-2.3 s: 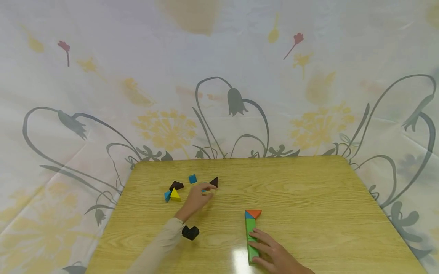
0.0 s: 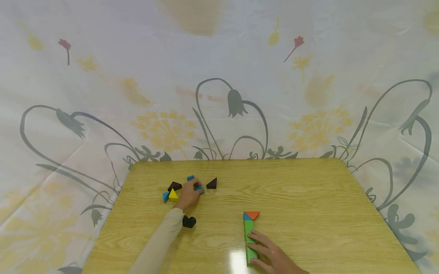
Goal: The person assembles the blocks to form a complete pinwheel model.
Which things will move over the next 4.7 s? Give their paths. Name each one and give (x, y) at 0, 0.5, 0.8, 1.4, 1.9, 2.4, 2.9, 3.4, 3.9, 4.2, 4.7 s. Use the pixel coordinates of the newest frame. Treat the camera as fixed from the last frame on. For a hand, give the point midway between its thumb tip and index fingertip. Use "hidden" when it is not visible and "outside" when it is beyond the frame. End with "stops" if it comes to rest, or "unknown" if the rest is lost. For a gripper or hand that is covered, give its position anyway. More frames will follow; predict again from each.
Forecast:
small blue triangular block: (200, 190) (199, 191) (202, 194) (203, 197) (206, 197) (211, 197) (222, 195) (232, 196) (239, 199) (243, 200) (246, 202)
left hand: (205, 188) (204, 189) (206, 191) (209, 196) (210, 196) (215, 195) (226, 194) (236, 195) (243, 197) (247, 199) (250, 202)

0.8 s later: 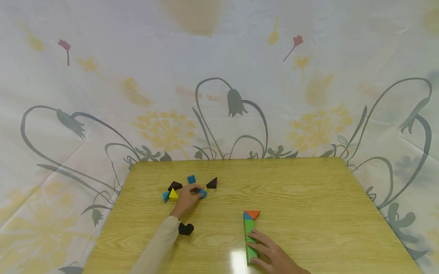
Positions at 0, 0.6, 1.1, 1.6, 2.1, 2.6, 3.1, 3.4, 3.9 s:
small blue triangular block: (202, 193) (203, 196) (206, 197) (211, 196) (222, 194) (232, 195) (239, 198) (243, 200) (246, 202)
left hand: (206, 191) (209, 196) (210, 195) (215, 194) (226, 193) (236, 194) (243, 196) (247, 199) (251, 201)

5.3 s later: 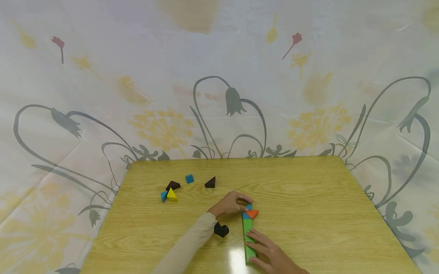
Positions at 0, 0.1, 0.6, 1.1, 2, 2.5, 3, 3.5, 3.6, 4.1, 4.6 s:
left hand: (252, 206) (252, 206) (252, 206) (252, 206) (252, 206) (251, 202) (240, 193) (228, 187) (225, 186) (213, 183) (210, 182)

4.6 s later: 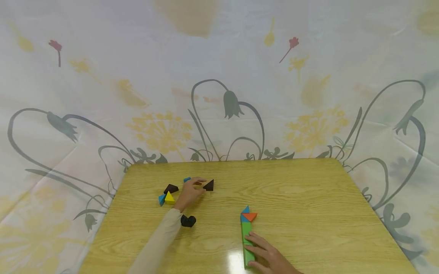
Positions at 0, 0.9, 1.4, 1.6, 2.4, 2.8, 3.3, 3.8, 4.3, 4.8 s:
dark brown triangular block: (209, 186) (212, 186) (212, 186) (212, 186) (214, 187) (218, 186) (225, 187) (231, 190) (235, 193) (238, 196)
left hand: (209, 184) (215, 185) (215, 185) (216, 185) (216, 186) (221, 185) (228, 186) (233, 189) (238, 193) (241, 195)

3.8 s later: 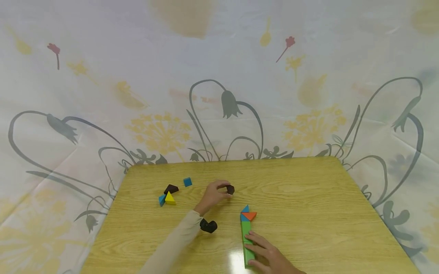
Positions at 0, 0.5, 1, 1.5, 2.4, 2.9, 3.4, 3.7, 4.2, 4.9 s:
dark brown triangular block: (230, 190) (235, 193) (237, 195) (239, 198) (241, 203) stops
left hand: (233, 189) (237, 192) (240, 195) (242, 197) (243, 202) (245, 201) (247, 202) stops

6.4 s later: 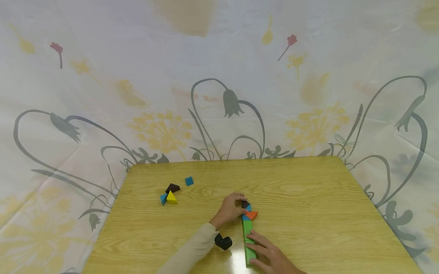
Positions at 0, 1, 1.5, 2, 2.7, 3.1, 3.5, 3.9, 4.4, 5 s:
left hand: (249, 205) (251, 206) (251, 208) (251, 208) (244, 198) (230, 193) (215, 190) (200, 185) (191, 177) (195, 182)

